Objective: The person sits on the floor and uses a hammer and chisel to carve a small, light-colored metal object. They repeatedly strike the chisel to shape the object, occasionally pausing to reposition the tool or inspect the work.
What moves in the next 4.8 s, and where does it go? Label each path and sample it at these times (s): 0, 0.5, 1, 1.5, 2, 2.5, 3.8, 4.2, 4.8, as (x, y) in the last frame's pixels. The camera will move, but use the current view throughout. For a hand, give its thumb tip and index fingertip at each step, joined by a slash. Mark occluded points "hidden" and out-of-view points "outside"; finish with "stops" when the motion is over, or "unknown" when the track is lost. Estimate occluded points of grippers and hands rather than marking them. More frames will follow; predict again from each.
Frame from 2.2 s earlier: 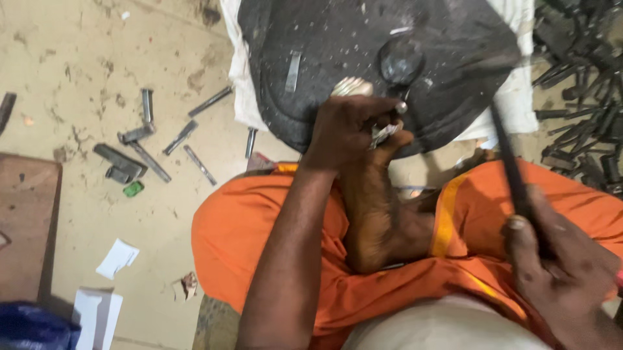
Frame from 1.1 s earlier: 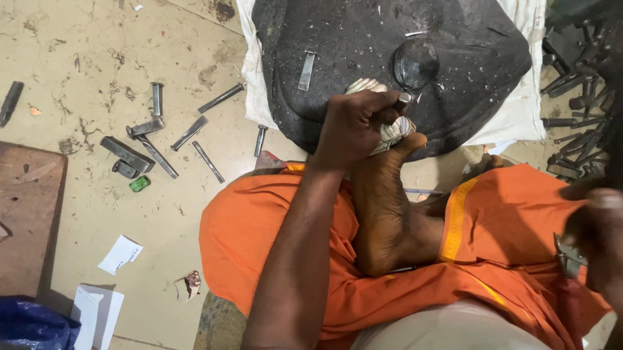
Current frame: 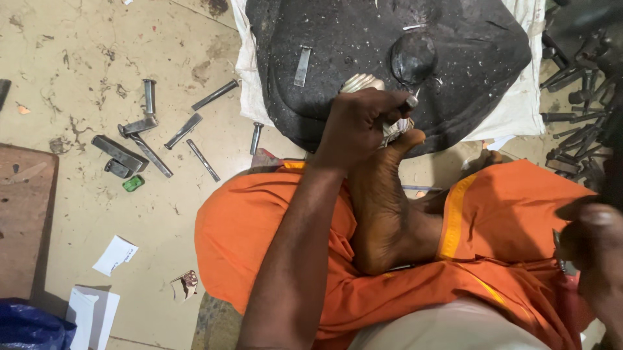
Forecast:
dark-handled hammer: (611, 126) (546, 135) (576, 126) (515, 143) (611, 173) (515, 156) (445, 208) (438, 232) (433, 225)
thick flat steel chisel: (409, 103) (410, 102) (407, 105) (410, 106) (411, 109) (413, 112) (305, 61) (312, 59) (317, 66)
left hand: (396, 112)/(411, 95) (406, 118)/(414, 98) (396, 113)/(411, 101) (405, 121)/(412, 101) (403, 123)/(413, 106) (416, 139)/(412, 106) (300, 69)/(297, 53) (304, 78)/(292, 60) (317, 81)/(310, 72)
right hand: (563, 213)/(567, 200) (537, 221)/(561, 178) (557, 223)/(573, 192) (532, 216)/(539, 184) (526, 224)/(538, 193) (517, 226)/(537, 191) (471, 264)/(471, 228) (457, 277)/(457, 245) (452, 271)/(453, 253)

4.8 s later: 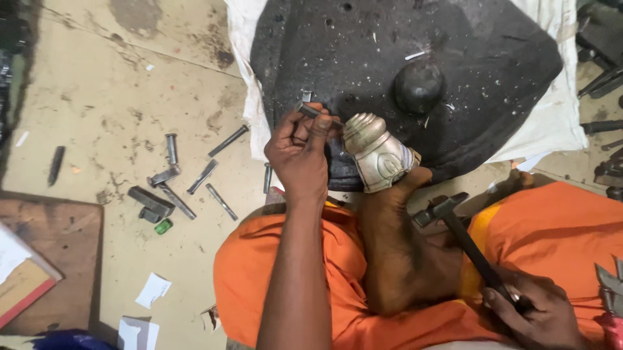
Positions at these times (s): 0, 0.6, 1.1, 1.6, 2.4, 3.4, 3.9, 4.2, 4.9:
dark-handled hammer: (467, 243) (417, 231) (400, 221) (415, 221) (404, 218) (541, 106) (506, 101) (486, 97) (459, 141)
thick flat steel chisel: (315, 114) (229, 184) (210, 258) hidden hidden (214, 240) stops
thin steel chisel: (221, 201) (221, 201) (221, 201) (221, 201) (244, 171) (369, 149) (377, 147) (379, 145) (382, 143)
left hand: (325, 116)/(318, 107) (242, 160)/(234, 151) (215, 238)/(208, 233) (206, 177)/(207, 184) (257, 166)/(249, 157) (369, 142)/(377, 139) (379, 141)/(384, 137) (378, 141)/(387, 133) (385, 137)/(388, 134)
right hand: (491, 294)/(491, 275) (446, 253)/(445, 242) (431, 257)/(425, 244) (433, 260)/(424, 245) (455, 253)/(441, 234) (605, 189)/(600, 144) (611, 187)/(600, 127) (622, 197)/(589, 137) (568, 223)/(536, 166)

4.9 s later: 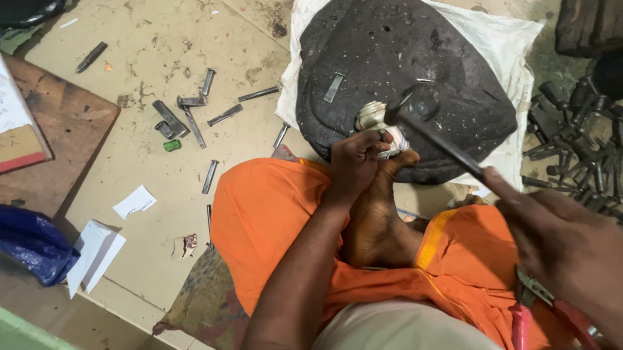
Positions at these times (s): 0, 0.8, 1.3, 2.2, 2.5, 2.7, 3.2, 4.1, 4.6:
dark-handled hammer: (443, 146) (450, 151) (478, 145) (514, 145) (516, 136) (519, 124) (610, 147) (492, 139) (467, 157)
thin steel chisel: (383, 137) (389, 137) (396, 139) (380, 130) (384, 133) (385, 133) (385, 134) (394, 135) (396, 141)
left hand: (382, 139)/(386, 136) (381, 141)/(391, 134) (390, 144)/(397, 133) (383, 136)/(384, 135) (383, 137)/(387, 136) (382, 139)/(386, 137) (380, 140)/(388, 135) (386, 142)/(391, 136) (392, 148)/(397, 136)
right hand: (504, 224)/(492, 171) (509, 228)/(502, 180) (513, 226)/(512, 188) (539, 223)/(545, 185) (547, 219)/(556, 175) (559, 219)/(569, 172) (539, 222)/(548, 176) (520, 228)/(527, 182) (514, 236)/(516, 194)

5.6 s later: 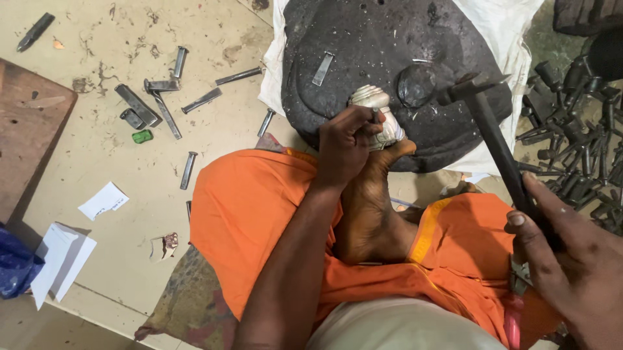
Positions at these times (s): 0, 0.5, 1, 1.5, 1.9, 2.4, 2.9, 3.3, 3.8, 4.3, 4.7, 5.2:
dark-handled hammer: (496, 144) (523, 110) (439, 130) (511, 113) (438, 141) (487, 154) (517, 136) (514, 121) (617, 138) (457, 136) (454, 135) (450, 153)
thin steel chisel: (376, 116) (377, 115) (378, 117) (385, 116) (385, 120) (391, 124) (355, 98) (378, 108) (379, 110) (387, 114) (389, 118) (390, 121)
left hand: (373, 121)/(375, 120) (370, 122)/(378, 116) (373, 121)/(380, 116) (377, 125)/(383, 115) (383, 126)/(387, 121) (384, 131)/(392, 115) (365, 102)/(366, 99) (379, 116)/(382, 108) (374, 115)/(383, 106) (378, 120)/(386, 110) (378, 127)/(389, 111) (382, 131)/(394, 117)
right hand: (521, 223)/(535, 183) (551, 204)/(560, 162) (492, 208)/(485, 170) (509, 210)/(503, 166) (489, 211)/(483, 174) (500, 222)/(504, 189) (512, 212)/(532, 179) (522, 201)/(541, 164) (549, 202)/(562, 159) (486, 198)/(486, 161) (493, 209)/(501, 174) (492, 219)/(503, 191)

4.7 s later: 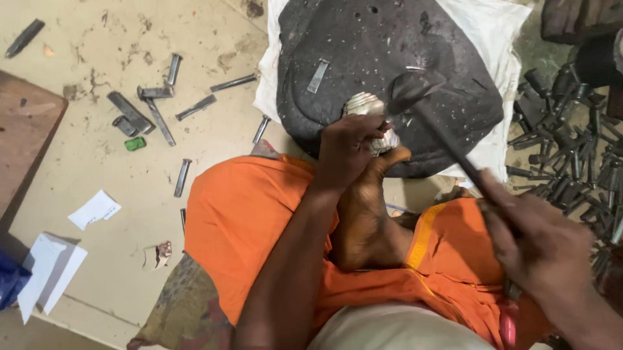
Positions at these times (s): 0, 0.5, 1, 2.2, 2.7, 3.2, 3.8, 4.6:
dark-handled hammer: (448, 141) (444, 158) (540, 138) (460, 130) (438, 146) (496, 152) (508, 153) (426, 201)
thin steel chisel: (384, 124) (385, 127) (353, 91) (381, 115) (383, 122) (391, 123) (292, 83) (309, 117)
left hand: (373, 133)/(383, 117) (377, 137)/(389, 123) (360, 101)/(364, 96) (377, 121)/(379, 113) (377, 130)/(383, 121) (382, 136)/(388, 116) (308, 83)/(305, 75) (324, 119)/(324, 109)
right hand: (488, 214)/(494, 179) (486, 223)/(497, 196) (515, 216)/(538, 177) (494, 194)/(492, 159) (481, 216)/(481, 201) (488, 222)/(495, 199) (501, 225)/(511, 200) (439, 248)/(436, 224)

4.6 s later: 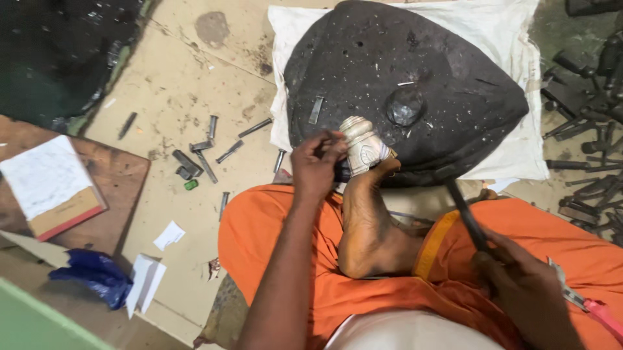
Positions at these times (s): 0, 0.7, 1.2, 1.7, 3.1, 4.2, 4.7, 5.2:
dark-handled hammer: (462, 209) (444, 186) (451, 151) (454, 153) (445, 165) (440, 152) (444, 148) (425, 161)
thin steel chisel: (328, 144) (362, 137) (368, 140) (369, 144) (370, 136) (370, 140) stops
left hand: (341, 143)/(341, 134) (364, 145)/(366, 140) (368, 145)/(370, 140) (367, 149)/(371, 139) (372, 140)/(372, 135) (367, 142)/(370, 131) (368, 144)/(371, 136) (372, 148)/(372, 138)
right hand: (483, 258)/(479, 232) (461, 239)/(466, 205) (478, 220)/(484, 184) (480, 218)/(482, 180) (475, 226)/(477, 194) (473, 211)/(470, 180) (489, 215)/(483, 186) (475, 223)/(467, 196)

